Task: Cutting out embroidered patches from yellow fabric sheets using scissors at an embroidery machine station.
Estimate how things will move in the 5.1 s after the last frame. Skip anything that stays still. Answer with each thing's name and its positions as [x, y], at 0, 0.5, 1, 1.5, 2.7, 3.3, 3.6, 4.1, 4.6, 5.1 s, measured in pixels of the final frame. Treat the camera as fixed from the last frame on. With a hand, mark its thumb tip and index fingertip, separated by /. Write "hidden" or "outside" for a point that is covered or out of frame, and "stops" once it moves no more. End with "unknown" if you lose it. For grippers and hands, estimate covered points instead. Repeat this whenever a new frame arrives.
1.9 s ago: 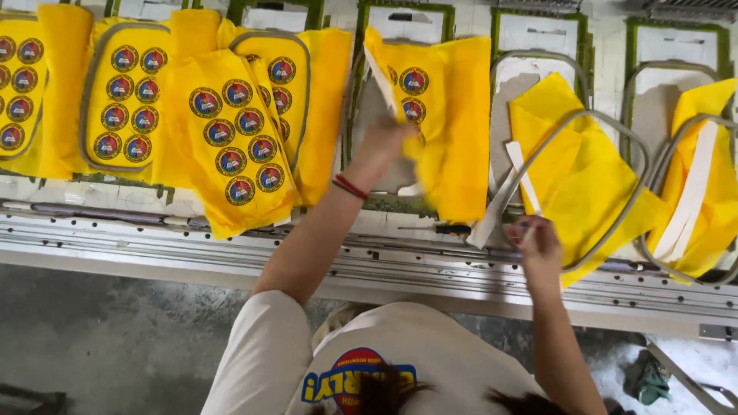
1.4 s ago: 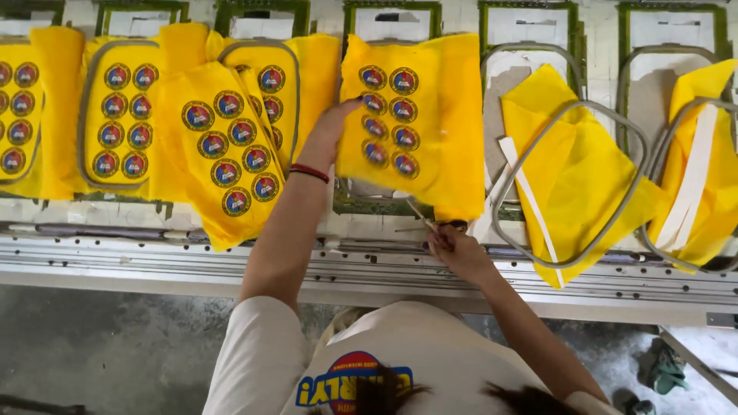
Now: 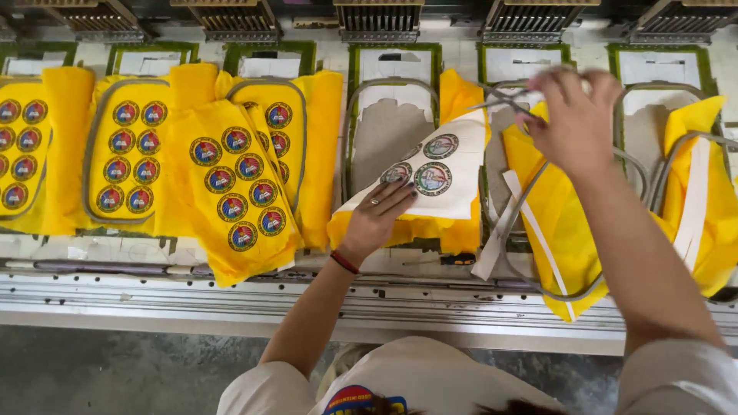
pink-handled scissors: [507, 100] [420, 90] [468, 260] [421, 259] [430, 257] [432, 280] [441, 265] [441, 261] [449, 261] [452, 254]
yellow fabric sheet with eight patches: [417, 179] [416, 176] [379, 127] [352, 110] [356, 102] [339, 96] [360, 106] [365, 116] [386, 133] [403, 156]
left hand: [395, 204]/[416, 197] [377, 193]/[399, 178] [348, 177]/[326, 150] [299, 180]/[280, 151] [318, 201]/[304, 170] [312, 190]/[278, 166] [328, 199]/[297, 171] [333, 211]/[306, 180] [355, 214]/[318, 181] [352, 219]/[321, 189]
right hand: [518, 114]/[531, 83] [426, 88]/[427, 86] [469, 291]/[463, 291] [414, 276]/[410, 284] [424, 270]/[419, 287] [432, 302]/[428, 317] [438, 275]/[425, 294] [436, 275]/[436, 296] [441, 270]/[433, 287] [452, 263]/[436, 282]

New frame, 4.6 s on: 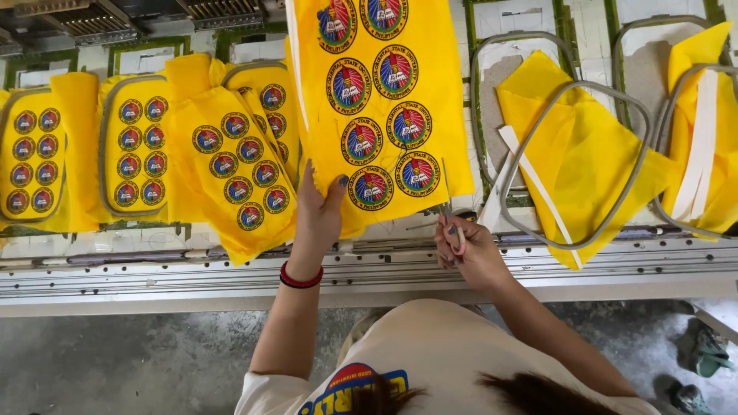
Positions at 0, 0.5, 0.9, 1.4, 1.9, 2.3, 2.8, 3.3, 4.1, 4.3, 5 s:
pink-handled scissors: [450, 211] [452, 204] [455, 207] [459, 194] [475, 182] [478, 172] [485, 158] [486, 146] [501, 125] [497, 128] [505, 119]
yellow fabric sheet with eight patches: [372, 86] [394, 110] [409, 134] [404, 130] [421, 145] [422, 157] [425, 166] [422, 173] [433, 176] [428, 170] [432, 175]
left hand: [350, 167]/[314, 143] [349, 176]/[318, 152] [360, 181]/[342, 152] [358, 186]/[341, 158] [372, 198]/[365, 167] [377, 205]/[373, 178] [382, 208]/[382, 185] [376, 214]/[374, 191] [389, 212]/[400, 200] [387, 206]/[396, 192] [385, 207]/[395, 200]
right hand: [443, 221]/[436, 238] [452, 212]/[439, 234] [461, 215]/[442, 239] [459, 198]/[448, 224] [479, 170]/[455, 207] [478, 181]/[465, 210] [482, 164]/[476, 196] [496, 144]/[450, 158] [508, 123]/[473, 134] [500, 132]/[474, 148] [501, 111]/[482, 142]

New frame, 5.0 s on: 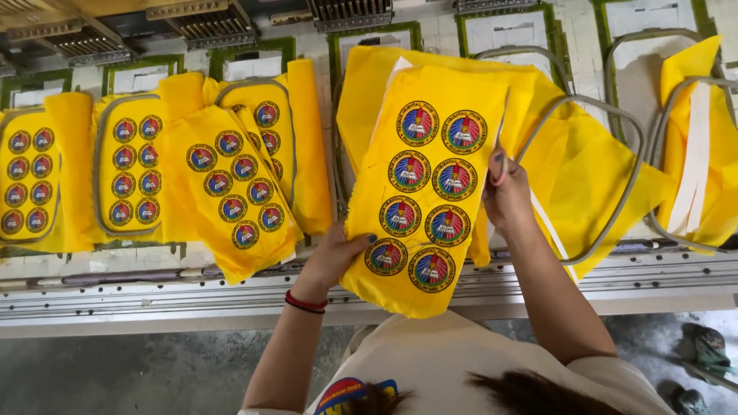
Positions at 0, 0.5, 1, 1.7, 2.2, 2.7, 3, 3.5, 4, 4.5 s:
pink-handled scissors: [500, 142] [531, 119] [542, 151] [459, 212] [461, 234] [458, 242] [421, 266] [445, 204] [413, 230] [404, 233]
yellow fabric sheet with eight patches: [428, 198] [425, 212] [398, 208] [417, 210] [411, 203] [395, 187] [395, 178] [355, 190] [366, 188] [367, 190]
left hand: [381, 232]/[391, 224] [370, 237]/[381, 228] [345, 237]/[354, 217] [364, 241]/[372, 217] [365, 238]/[359, 210] [348, 229]/[348, 204] [346, 226]/[345, 198] [317, 229]/[281, 196] [372, 224]/[364, 215] [357, 218]/[356, 220]
right hand: [496, 134]/[478, 164] [540, 126]/[513, 158] [533, 183]/[530, 179] [472, 231]/[473, 234] [473, 253]/[481, 262] [475, 259]/[471, 257] [447, 283]/[449, 279] [450, 226]/[451, 223] [418, 257]/[432, 228] [402, 252]/[417, 230]

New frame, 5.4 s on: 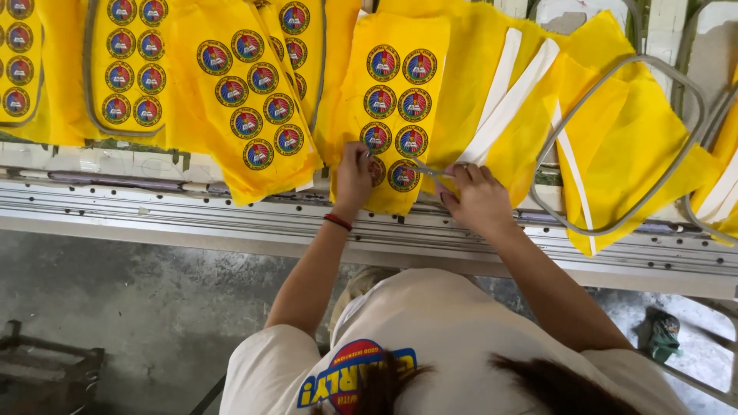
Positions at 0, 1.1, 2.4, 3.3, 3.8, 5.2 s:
pink-handled scissors: [436, 174] [420, 170] [443, 144] [255, 136] [274, 110] [290, 63]
yellow fabric sheet with eight patches: [395, 121] [394, 119] [396, 127] [223, 94] [116, 120] [36, 127]
yellow fabric sheet with eight patches: [295, 53] [295, 53] [295, 53] [295, 53] [295, 53] [279, 71]
trimmed yellow patch sheets: [254, 100] [254, 100] [254, 100] [214, 185] [24, 71] outside
left hand: [363, 155]/[366, 154] [378, 172]/[381, 168] [360, 160]/[334, 136] [167, 149]/[153, 136] [3, 146]/[0, 133] [196, 151]/[192, 132]
right hand: [441, 192]/[454, 169] [437, 182]/[438, 160] [441, 166]/[445, 150] [254, 152]/[265, 133] [272, 132]/[286, 118] [287, 78]/[293, 68]

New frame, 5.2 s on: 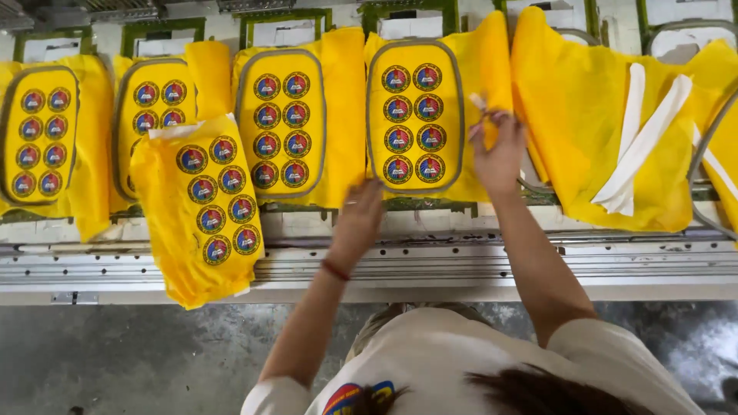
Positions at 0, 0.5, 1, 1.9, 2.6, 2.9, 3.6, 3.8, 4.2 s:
pink-handled scissors: [484, 112] [457, 139] [483, 128] [596, 176] [480, 143] [515, 28] [526, 216] [526, 157] [427, 63]
gray embroidery hoop: [414, 118] [416, 116] [432, 115] [608, 149] stops
yellow fabric sheet with eight patches: [414, 123] [414, 123] [413, 124] [414, 104] [411, 116] [416, 71] [390, 162] [385, 173] [389, 179]
left hand: [385, 203]/[389, 185] [410, 191]/[411, 180] [428, 214]/[421, 189] [416, 99]/[418, 100] [400, 112]/[407, 112] [387, 77]/[398, 78] [366, 200]/[364, 182] [360, 207]/[351, 194] [357, 216]/[364, 217]
right hand: [478, 126]/[489, 116] [455, 156]/[470, 148] [482, 122]/[479, 125] [600, 175]/[605, 170] [480, 146]/[490, 137] [520, 40]/[538, 21] [524, 237]/[524, 221] [526, 176]/[540, 158] [437, 74]/[429, 47]

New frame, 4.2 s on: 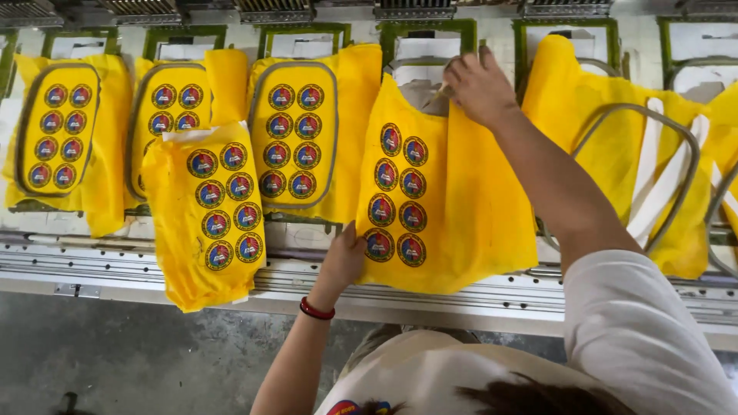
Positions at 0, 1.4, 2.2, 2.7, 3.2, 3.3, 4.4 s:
pink-handled scissors: [445, 86] [437, 268] [463, 262] [483, 259] [496, 253] [498, 253] [516, 245]
yellow fabric sheet with eight patches: [399, 196] [323, 95] [370, 112] [432, 125] [458, 141] [457, 139] [465, 183]
left hand: [363, 236]/[371, 237] [298, 212]/[295, 181] [332, 229]/[340, 205] [374, 224]/[384, 195] [395, 229]/[408, 201] [395, 228]/[408, 201] [404, 237]/[420, 218]
right hand: [455, 98]/[449, 71] [432, 277]/[428, 290] [454, 274]/[455, 291] [490, 270]/[465, 282] [494, 263]/[478, 280] [496, 265]/[481, 281] [519, 239]/[467, 248]

